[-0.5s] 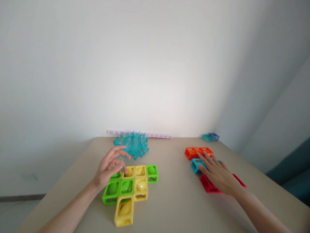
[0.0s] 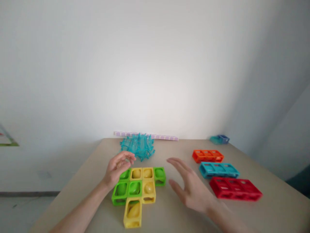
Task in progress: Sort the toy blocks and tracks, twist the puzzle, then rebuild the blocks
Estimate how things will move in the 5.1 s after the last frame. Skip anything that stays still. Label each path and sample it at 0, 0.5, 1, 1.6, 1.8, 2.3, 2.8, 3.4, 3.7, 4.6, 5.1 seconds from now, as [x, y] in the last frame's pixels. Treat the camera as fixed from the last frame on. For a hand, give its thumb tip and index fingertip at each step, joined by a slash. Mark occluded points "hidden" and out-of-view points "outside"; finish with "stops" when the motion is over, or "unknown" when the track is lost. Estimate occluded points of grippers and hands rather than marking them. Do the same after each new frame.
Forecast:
green cube block: [160, 175] [159, 173] [164, 165] [125, 154] [126, 155] [126, 158] [126, 158] [127, 158] [122, 153] [117, 152] [117, 151]
green cube block: [124, 175] [124, 175] [124, 175] [124, 175] [131, 176] [134, 174] [134, 162] [135, 162] [131, 156] [127, 155] [126, 153]
green cube block: [120, 192] [120, 192] [120, 192] [120, 192] [120, 192] [120, 192] [120, 192] [120, 192] [120, 192] [120, 192] [127, 190]
left hand: [131, 163]/[134, 158] [138, 174]/[144, 171] [139, 166]/[143, 157] [126, 152]/[129, 152] [122, 148]/[130, 151] [124, 149]/[130, 152] [127, 151]/[129, 152] [135, 169]/[131, 148] [128, 150]/[127, 146] [125, 151]/[123, 144] [123, 147]/[123, 147]
right hand: [175, 178]/[170, 161] [157, 178]/[153, 166] [162, 160]/[161, 155] [137, 161]/[136, 159] [137, 174]/[136, 178] [137, 175]/[137, 174] [138, 161]/[140, 165] [144, 152]/[142, 158] [134, 168]/[136, 152] [132, 163]/[136, 165] [126, 208]/[134, 193]

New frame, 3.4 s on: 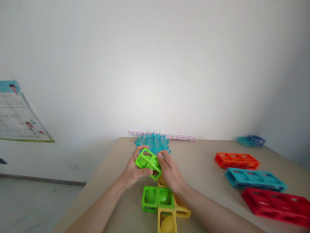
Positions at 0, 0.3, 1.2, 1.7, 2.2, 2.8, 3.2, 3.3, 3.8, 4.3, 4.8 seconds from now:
green cube block: [143, 159] [138, 154] [133, 152] [133, 151] [135, 152] [144, 153] [145, 155] [144, 154] [133, 147] [135, 149] [136, 150]
green cube block: [155, 166] [149, 159] [145, 158] [144, 154] [146, 147] [154, 147] [154, 148] [154, 147] [141, 141] [145, 145] [146, 145]
green cube block: [150, 198] [150, 198] [150, 198] [148, 196] [145, 174] [154, 164] [153, 167] [153, 167] [141, 156] [140, 162] [140, 163]
green cube block: [166, 197] [166, 197] [166, 197] [166, 197] [166, 197] [166, 197] [166, 197] [166, 197] [166, 197] [157, 197] [156, 198]
yellow cube block: [167, 222] [167, 222] [167, 222] [167, 222] [167, 222] [167, 222] [167, 222] [167, 222] [167, 222] [159, 221] [159, 221]
left hand: [152, 171]/[146, 148] [143, 151]/[142, 145] [141, 152]/[138, 143] [138, 147]/[138, 147] [140, 149]/[139, 147] [147, 155]/[148, 151] [148, 160]/[146, 154] [148, 161]/[145, 154] [138, 150]/[137, 145] stops
right hand: [160, 153]/[158, 160] [150, 169]/[152, 152] [148, 164]/[151, 165] [144, 211]/[151, 195] [145, 186]/[142, 169] [160, 170]/[155, 153] [161, 173]/[154, 150] [161, 173]/[154, 151] [162, 168]/[151, 160] [162, 202]/[153, 202] [161, 203]/[153, 201]

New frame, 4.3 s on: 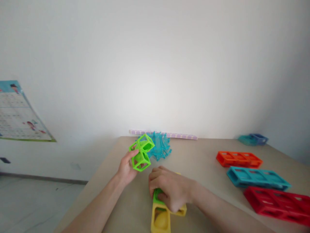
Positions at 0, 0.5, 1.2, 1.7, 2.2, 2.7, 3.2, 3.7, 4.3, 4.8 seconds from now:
green cube block: [136, 148] [137, 149] [136, 149] [134, 147] [134, 147] [133, 147] [137, 152] [135, 147] [130, 145] [131, 146]
green cube block: [146, 143] [147, 144] [145, 144] [143, 142] [143, 142] [142, 142] [150, 149] [147, 142] [139, 138] [141, 139]
green cube block: [141, 161] [141, 162] [140, 161] [138, 160] [137, 160] [136, 159] [140, 167] [138, 160] [135, 157] [135, 158]
green cube block: [158, 196] [157, 196] [150, 193] [146, 187] [148, 189] [153, 165] [152, 163] [150, 155] [144, 149] [145, 150]
yellow cube block: [161, 219] [160, 219] [145, 214] [142, 211] [142, 214] [145, 180] [155, 181] [154, 171] [152, 175] [149, 187]
left hand: [139, 150]/[139, 147] [140, 151]/[140, 146] [138, 151]/[139, 146] [135, 150]/[138, 143] [136, 149]/[138, 142] [135, 149]/[138, 143] [144, 157]/[140, 148] [144, 153]/[138, 141] [134, 147]/[136, 142] [135, 147]/[137, 145]
right hand: [163, 201]/[155, 201] [162, 202]/[154, 199] [157, 194]/[151, 197] [144, 193]/[147, 179] [140, 200]/[154, 192] [149, 165]/[153, 166] [151, 160]/[160, 150] [151, 166]/[156, 151] [150, 180]/[150, 157] [150, 195]/[146, 178]

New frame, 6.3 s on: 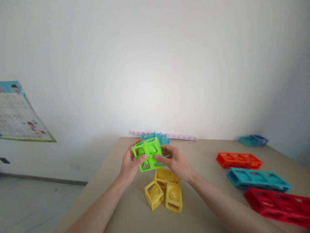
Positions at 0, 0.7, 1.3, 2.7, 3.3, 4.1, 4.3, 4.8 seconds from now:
green cube block: [140, 150] [158, 136] [145, 151] [145, 146] [145, 146] [145, 152] [144, 152] [142, 149]
green cube block: [153, 146] [171, 138] [157, 153] [157, 151] [157, 151] [157, 152] [156, 153] [155, 147]
green cube block: [145, 164] [155, 150] [144, 164] [141, 159] [141, 160] [144, 166] [144, 167] [143, 159]
green cube block: [157, 160] [169, 152] [155, 168] [151, 165] [151, 165] [156, 168] [156, 169] [154, 159]
yellow cube block: [154, 195] [154, 205] [157, 217] stops
yellow L-shaped three-block piece: [171, 184] [176, 191] [178, 196] stops
left hand: [147, 155]/[140, 140] [163, 184]/[166, 167] [145, 153]/[145, 147] [141, 150]/[139, 153] [140, 150]/[138, 152] [150, 157]/[142, 149] [151, 158]/[142, 148] [150, 158]/[137, 146]
right hand: [156, 157]/[154, 151] [168, 144]/[170, 137] [154, 159]/[158, 151] [155, 160]/[155, 148] [155, 160]/[155, 146] [154, 158]/[156, 149] [154, 160]/[156, 149] [165, 155]/[161, 142]

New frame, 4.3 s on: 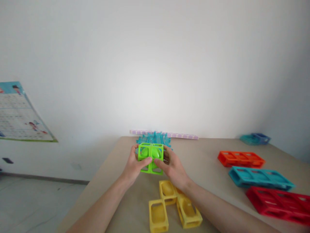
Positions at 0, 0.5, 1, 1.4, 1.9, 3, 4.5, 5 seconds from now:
green cube block: [144, 151] [142, 148] [148, 155] [149, 155] [147, 153] [151, 151] [234, 139] [234, 139]
green cube block: [157, 152] [155, 146] [162, 154] [161, 155] [161, 151] [164, 151] [248, 139] [248, 139]
green cube block: [145, 166] [144, 158] [144, 164] [145, 165] [147, 168] [145, 162] hidden hidden
green cube block: [157, 168] [155, 158] [159, 164] [159, 163] [159, 168] [157, 163] hidden hidden
left hand: [151, 158]/[143, 147] [151, 157]/[138, 145] [155, 165]/[144, 150] [155, 166]/[145, 151] [153, 163]/[143, 147] [152, 161]/[145, 146] [154, 164]/[157, 160] [152, 163]/[156, 159]
right hand: [154, 159]/[156, 148] [165, 154]/[161, 141] [158, 160]/[153, 146] [160, 162]/[153, 149] [163, 156]/[156, 143] [165, 158]/[155, 143] [213, 146]/[210, 141] unknown

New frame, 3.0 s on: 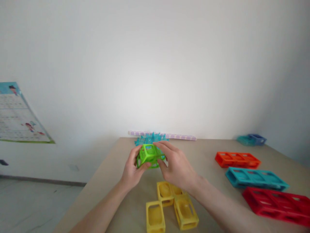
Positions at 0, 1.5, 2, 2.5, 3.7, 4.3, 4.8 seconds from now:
green cube block: [147, 153] [227, 141] stops
green cube block: [159, 153] [240, 141] stops
yellow cube block: [155, 217] [155, 217] [155, 217] [155, 217] [144, 185] [136, 162] [133, 156]
yellow L-shaped three-block piece: [176, 196] [176, 196] [176, 196] [176, 196] [165, 188] [165, 189] [160, 178]
left hand: [149, 162]/[143, 147] [152, 165]/[155, 161] [150, 164]/[154, 160] [152, 167]/[155, 169] [152, 166]/[145, 175] [134, 156]/[142, 155] [134, 147]/[141, 150]
right hand: [162, 159]/[153, 144] [210, 147]/[207, 142] unknown

